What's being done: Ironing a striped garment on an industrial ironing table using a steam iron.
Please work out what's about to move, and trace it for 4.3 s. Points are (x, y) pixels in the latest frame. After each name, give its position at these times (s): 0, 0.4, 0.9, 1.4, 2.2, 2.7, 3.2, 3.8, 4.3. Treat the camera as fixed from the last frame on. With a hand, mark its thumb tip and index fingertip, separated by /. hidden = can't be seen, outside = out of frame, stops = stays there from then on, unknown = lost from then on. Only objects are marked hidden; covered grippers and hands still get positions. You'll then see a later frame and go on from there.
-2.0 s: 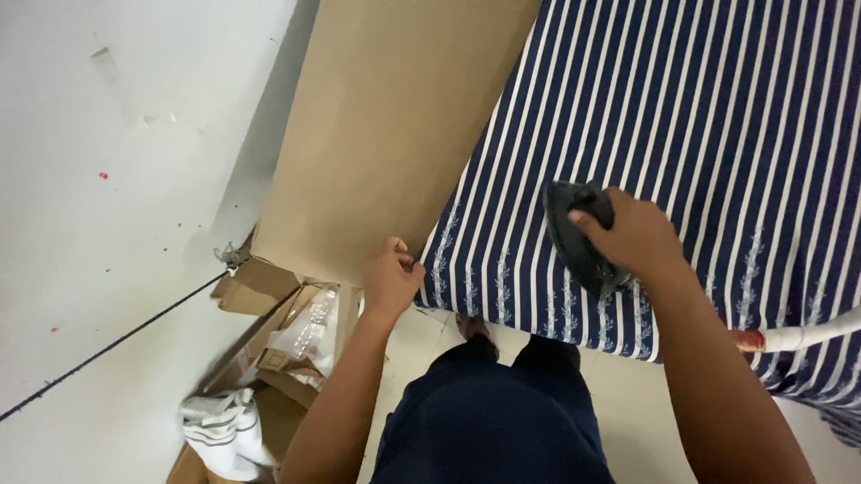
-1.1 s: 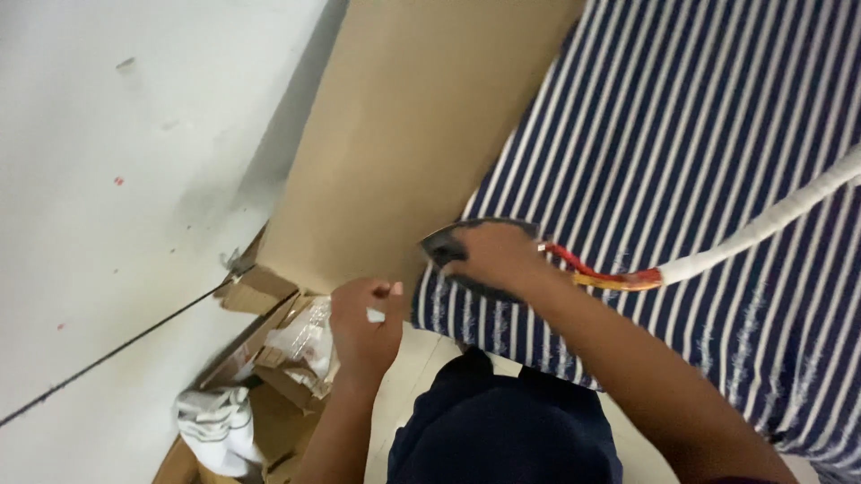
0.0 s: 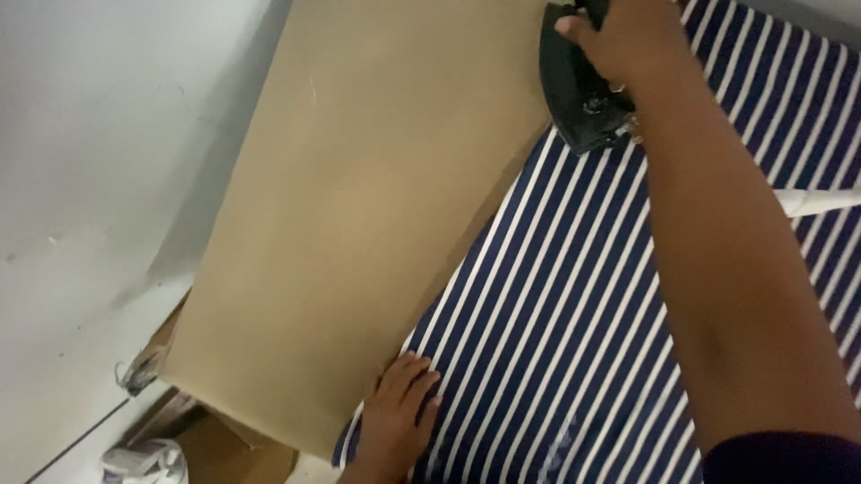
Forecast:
black steam iron with hose: (584, 74) (485, 256) (364, 449) outside outside outside outside outside outside
navy and white striped dress: (612, 296) (612, 296) (612, 296) (612, 296) (612, 296) (612, 296) (623, 316) (670, 303) (671, 255)
left hand: (436, 397)/(435, 377) (404, 449)/(404, 434) outside outside/(372, 473) (452, 392)/(419, 368) (474, 309)/(439, 295) outside (369, 342)/(344, 322) (280, 331)/(270, 323)
right hand: (562, 33)/outside (448, 229)/(487, 215) (321, 447)/(359, 404) outside outside outside unknown

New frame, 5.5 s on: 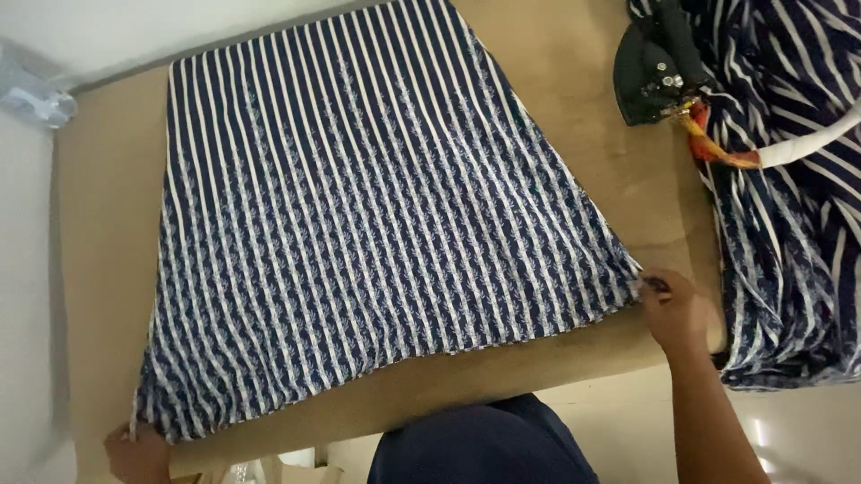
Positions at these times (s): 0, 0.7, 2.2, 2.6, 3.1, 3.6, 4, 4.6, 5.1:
black steam iron with hose: (655, 67) (655, 67) (655, 67) (648, 61) (488, 78) (493, 90) (581, 193) (656, 274) (498, 99)
navy and white striped dress: (363, 215) (366, 213) (368, 191) (360, 202) stops
left hand: (134, 429)/(124, 429) (572, 333)/(580, 307) (630, 357)/(650, 307) (628, 373)/(668, 312) (626, 368)/(634, 336) (629, 378)/(664, 310) (631, 376)/(668, 327) (536, 395)/(536, 335) (517, 361)/(532, 337)
right hand: (643, 285)/(645, 273) (657, 282)/(661, 272) (664, 299)/(666, 300) (645, 32)/(690, 11) (460, 54)/(475, 51) (471, 51)/(484, 40) (562, 181)/(590, 169) (646, 271)/(673, 255) (477, 76)/(504, 60)

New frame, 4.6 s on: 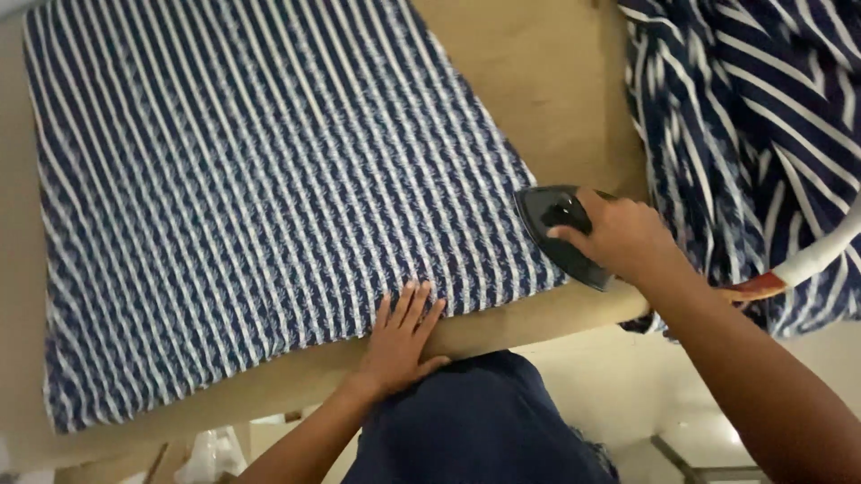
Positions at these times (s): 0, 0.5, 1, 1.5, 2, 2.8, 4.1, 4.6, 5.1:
black steam iron with hose: (570, 233) (401, 31) (414, 130) (480, 302) (430, 307) (280, 345) (174, 383) (167, 384) (139, 396)
navy and white striped dress: (262, 181) (262, 181) (262, 181) (262, 181) (262, 181) (262, 181) (213, 238) (196, 248) (174, 261)
left hand: (449, 360)/(446, 301) (429, 328)/(441, 304) (432, 336)/(445, 299) (408, 387)/(416, 352) (228, 365)/(239, 361) (157, 412)/(161, 403) (72, 426)/(56, 418) (49, 425)/(16, 425) (9, 415)/outside
right hand: (553, 232)/(586, 212) (366, 1)/outside (387, 137)/(398, 106) (453, 317)/(488, 281) (406, 319)/(442, 285) (249, 382)/(273, 336) (136, 429)/(162, 381) (131, 431)/(158, 389) (99, 441)/(125, 398)

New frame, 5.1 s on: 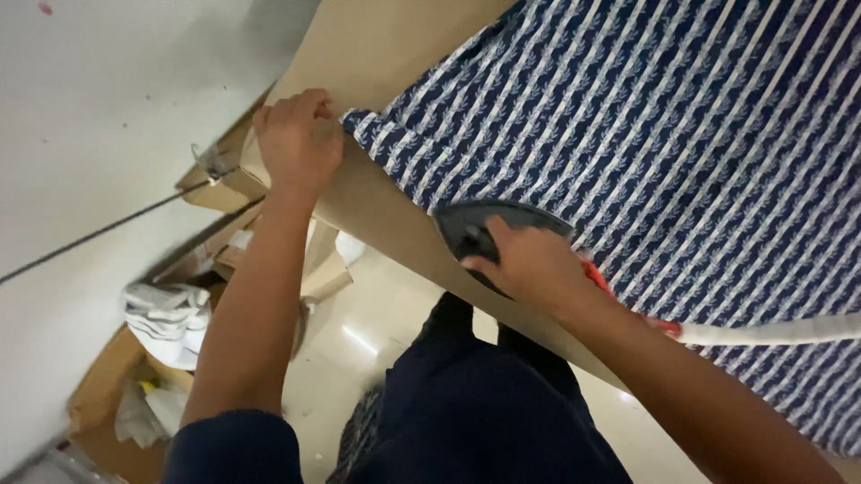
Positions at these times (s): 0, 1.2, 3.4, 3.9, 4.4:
black steam iron with hose: (500, 242) (762, 372) hidden hidden hidden
navy and white striped dress: (659, 161) (767, 224) (622, 165) (669, 114) (669, 146)
left hand: (332, 123)/(330, 103) (586, 324)/(596, 306) unknown
right hand: (467, 263)/(492, 234) (795, 405)/(798, 386) outside outside outside

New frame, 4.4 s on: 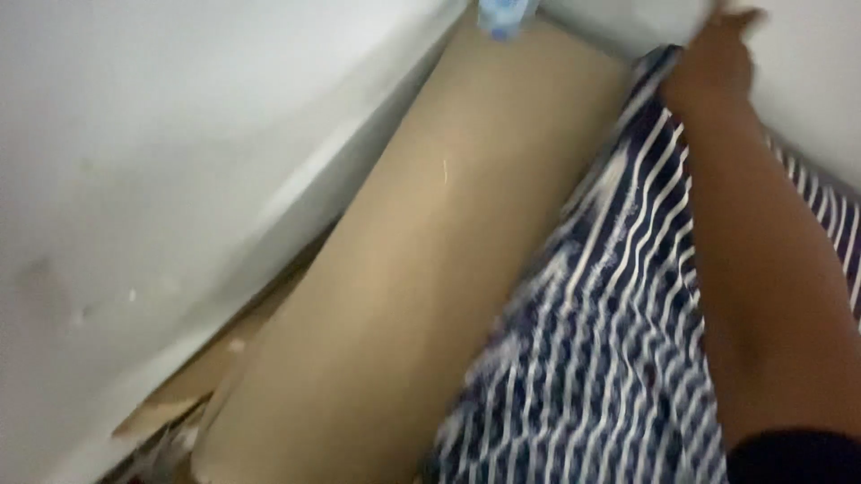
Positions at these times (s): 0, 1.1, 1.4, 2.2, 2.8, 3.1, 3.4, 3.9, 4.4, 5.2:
black steam iron with hose: hidden outside outside (612, 341) (428, 369) (359, 469) outside outside outside outside
navy and white striped dress: (632, 323) (665, 310) (665, 312) (642, 286) (642, 286) (642, 286) (642, 286) (635, 333) (628, 311) (573, 424)
right hand: (689, 64)/outside outside outside (611, 381)/(641, 351) (371, 405)/(423, 377) outside outside outside outside outside

